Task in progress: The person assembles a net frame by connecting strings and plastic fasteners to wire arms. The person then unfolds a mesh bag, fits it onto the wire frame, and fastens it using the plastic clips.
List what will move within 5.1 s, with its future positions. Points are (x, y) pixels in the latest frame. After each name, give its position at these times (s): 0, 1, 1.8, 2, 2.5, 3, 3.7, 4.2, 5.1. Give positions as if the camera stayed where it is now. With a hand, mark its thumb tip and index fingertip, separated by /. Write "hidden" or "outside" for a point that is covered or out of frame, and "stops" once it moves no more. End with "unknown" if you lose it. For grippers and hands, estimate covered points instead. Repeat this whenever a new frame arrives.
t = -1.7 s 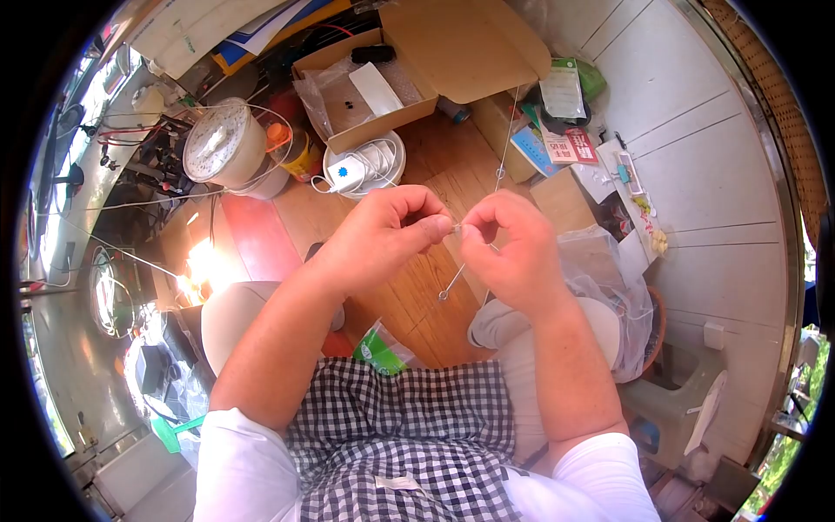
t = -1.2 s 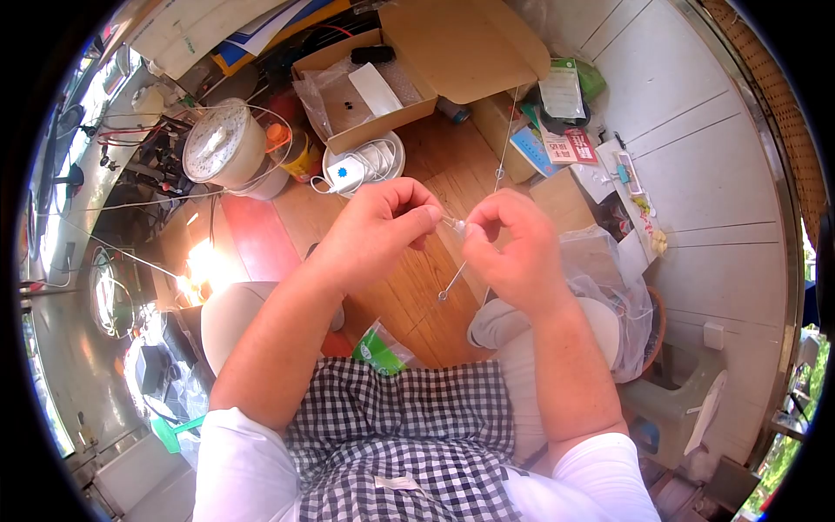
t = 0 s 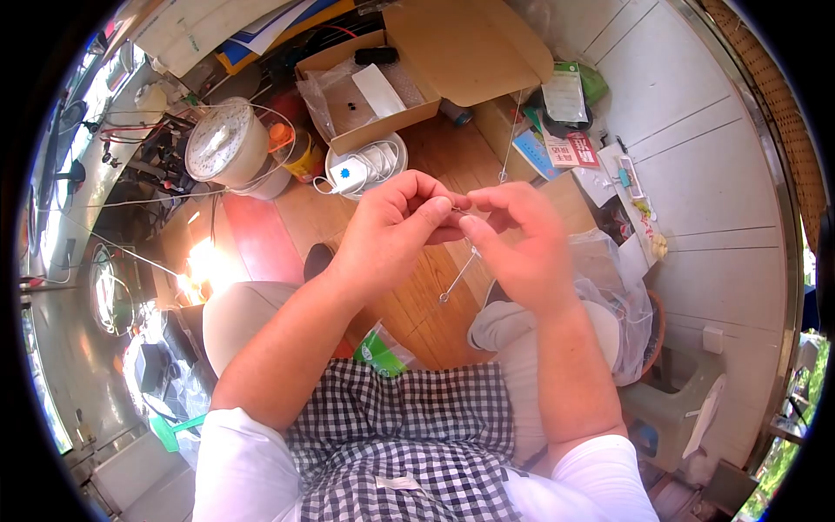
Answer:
left hand: (443, 197)/(452, 199) (443, 204)/(451, 206) (444, 195)/(453, 199) (445, 195)/(452, 196) (444, 205)/(446, 188) (450, 209)/(447, 179) (455, 218)/(444, 176) stops
right hand: (475, 220)/(479, 199) (469, 221)/(470, 221) (482, 210)/(480, 213) (481, 209)/(480, 212) (481, 209)/(479, 213) (477, 211)/(479, 214) (473, 215)/(471, 202) (467, 218)/(466, 212) (473, 214)/(471, 218)

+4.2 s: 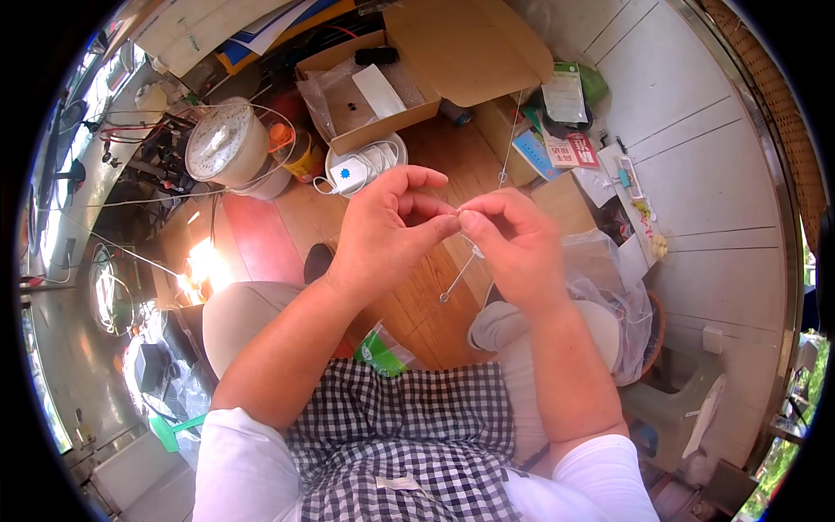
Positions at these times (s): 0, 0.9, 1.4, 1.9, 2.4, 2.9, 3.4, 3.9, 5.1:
white plastic eyelet fastener with string: (459, 211) (463, 212) (463, 216) (461, 219) (460, 217) (458, 220) (452, 224) (447, 222) (454, 225)
left hand: (453, 219)/(439, 185) (451, 222)/(443, 180) (452, 224)/(454, 199) (451, 225)/(449, 220) (447, 222)/(444, 217) (449, 222)/(441, 217) (444, 227)/(442, 234) stops

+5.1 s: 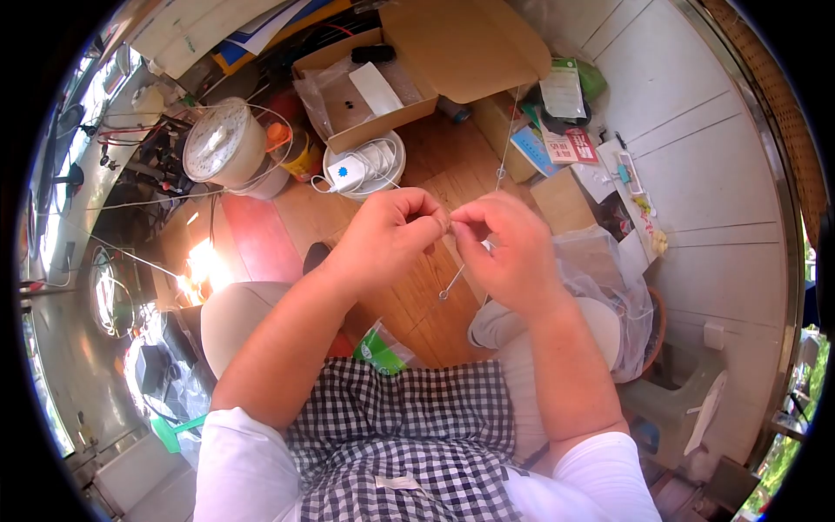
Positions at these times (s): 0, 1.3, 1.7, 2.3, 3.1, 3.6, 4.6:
white plastic eyelet fastener with string: (450, 222) (454, 220) (456, 213) (454, 210) (463, 203) stops
left hand: (437, 224)/(438, 231) (439, 214)/(437, 216) (433, 210)/(434, 211) (431, 199)/(435, 205) (458, 222)/(456, 203) (453, 221)/(453, 222) (446, 226)/(442, 230)
right hand: (463, 228)/(465, 220) (470, 230)/(477, 224) (474, 228)/(480, 223) (468, 219)/(464, 195) (479, 211)/(478, 196) (480, 213)/(479, 201) (482, 211)/(481, 204)

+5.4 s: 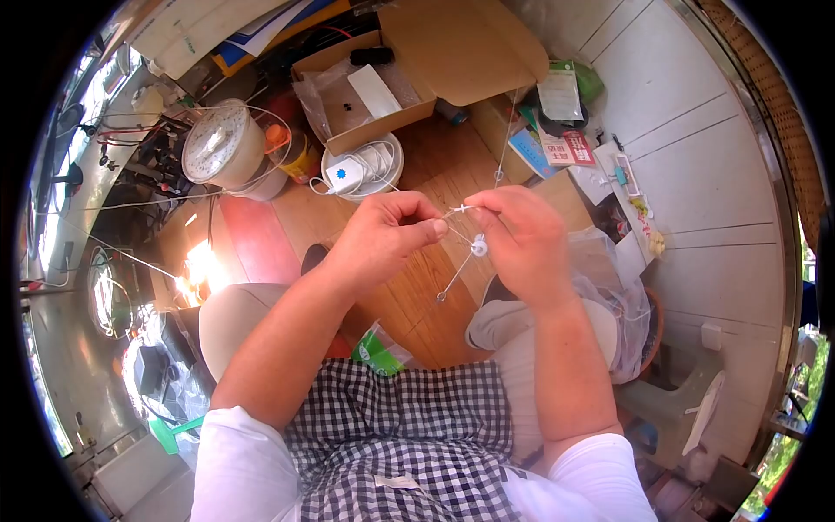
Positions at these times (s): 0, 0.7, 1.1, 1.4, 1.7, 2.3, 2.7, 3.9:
white plastic eyelet fastener with string: (462, 207) (458, 195) (451, 195) (451, 202) (447, 206) (443, 193) (448, 192) (461, 208)
left hand: (442, 228)/(438, 233) (448, 211)/(450, 205) (445, 210)/(447, 200) (445, 216)/(446, 202) (441, 218)/(443, 204) (444, 209)/(444, 193) (449, 207)/(448, 189) (448, 206)/(451, 193)
right hand: (478, 212)/(480, 204) (487, 202)/(488, 176) (491, 234)/(494, 210) (478, 256)/(481, 230) (475, 253)/(476, 239) (455, 233)/(463, 223) (461, 226)/(468, 210) (467, 222)/(477, 203)

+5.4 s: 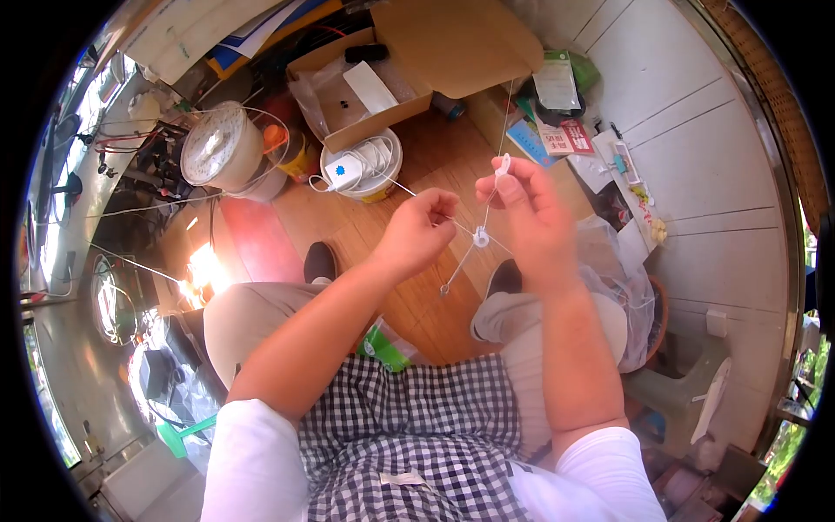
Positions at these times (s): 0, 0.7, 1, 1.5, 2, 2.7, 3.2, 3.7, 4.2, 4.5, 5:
wire net frame with white plastic hub: (480, 238) (489, 228) (486, 206) (480, 186) (477, 177) (459, 248) (453, 209) (456, 221) (458, 225) (458, 230) (457, 259)
white plastic eyelet fastener with string: (502, 167) (525, 167) (531, 166) (528, 165) (478, 173) (459, 186) (495, 175) (496, 175) (507, 175) stops
left hand: (451, 226)/(454, 205) (492, 231)/(490, 220) (489, 215)/(488, 200) (481, 200)/(475, 179) (479, 196)/(464, 162) (448, 213)/(434, 164) (456, 228)/(446, 181) (462, 230)/(458, 206) (462, 233)/(460, 212) (467, 233)/(469, 218) (468, 222)/(470, 217)
right hand: (505, 177)/(495, 167) (528, 175)/(522, 168) (534, 179)/(529, 171) (531, 181)/(526, 172) (489, 208)/(495, 170) (465, 205)/(468, 169) (500, 192)/(497, 152) (508, 190)/(501, 152) (520, 189)/(512, 150) (523, 190)/(514, 152) (517, 191)/(506, 157)

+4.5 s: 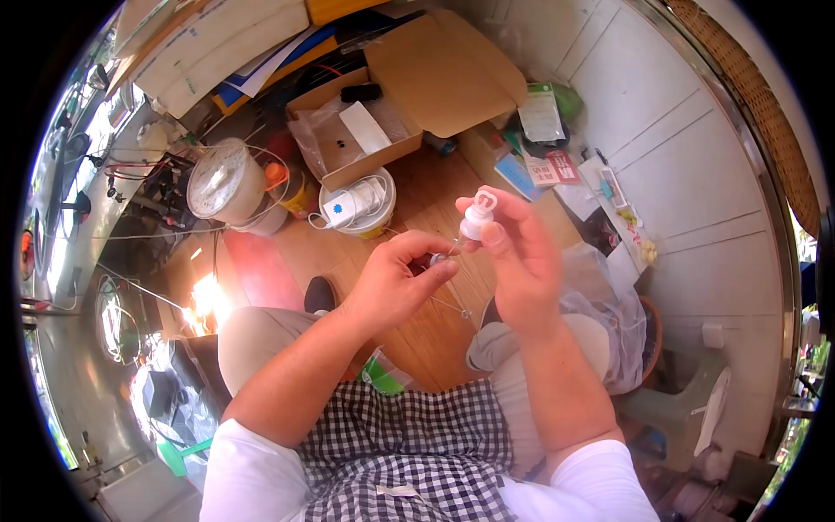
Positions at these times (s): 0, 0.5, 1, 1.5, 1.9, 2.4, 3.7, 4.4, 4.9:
wire net frame with white plastic hub: (440, 265) (438, 291) (447, 287) (439, 281) (440, 287) (428, 285) (430, 274) (417, 259) (409, 255)
white plastic eyelet fastener with string: (478, 215) (475, 219) (468, 218) (469, 222) (461, 223) (449, 224) (460, 235) (452, 243) (449, 240)
left hand: (448, 268)/(451, 253) (448, 258)/(451, 253) (447, 256)/(451, 249) (445, 252)/(447, 251) (445, 252)/(447, 246) (441, 249)/(439, 233) (436, 256)/(437, 252) (439, 255)/(442, 246) (428, 250)/(431, 245)
right hand: (490, 228)/(482, 194) (485, 229)/(476, 199) (476, 232)/(469, 199) (478, 236)/(470, 207) (466, 236)/(463, 206) (455, 236)/(448, 214) (474, 221)/(469, 214) (463, 229)/(456, 221) (463, 229)/(465, 216)

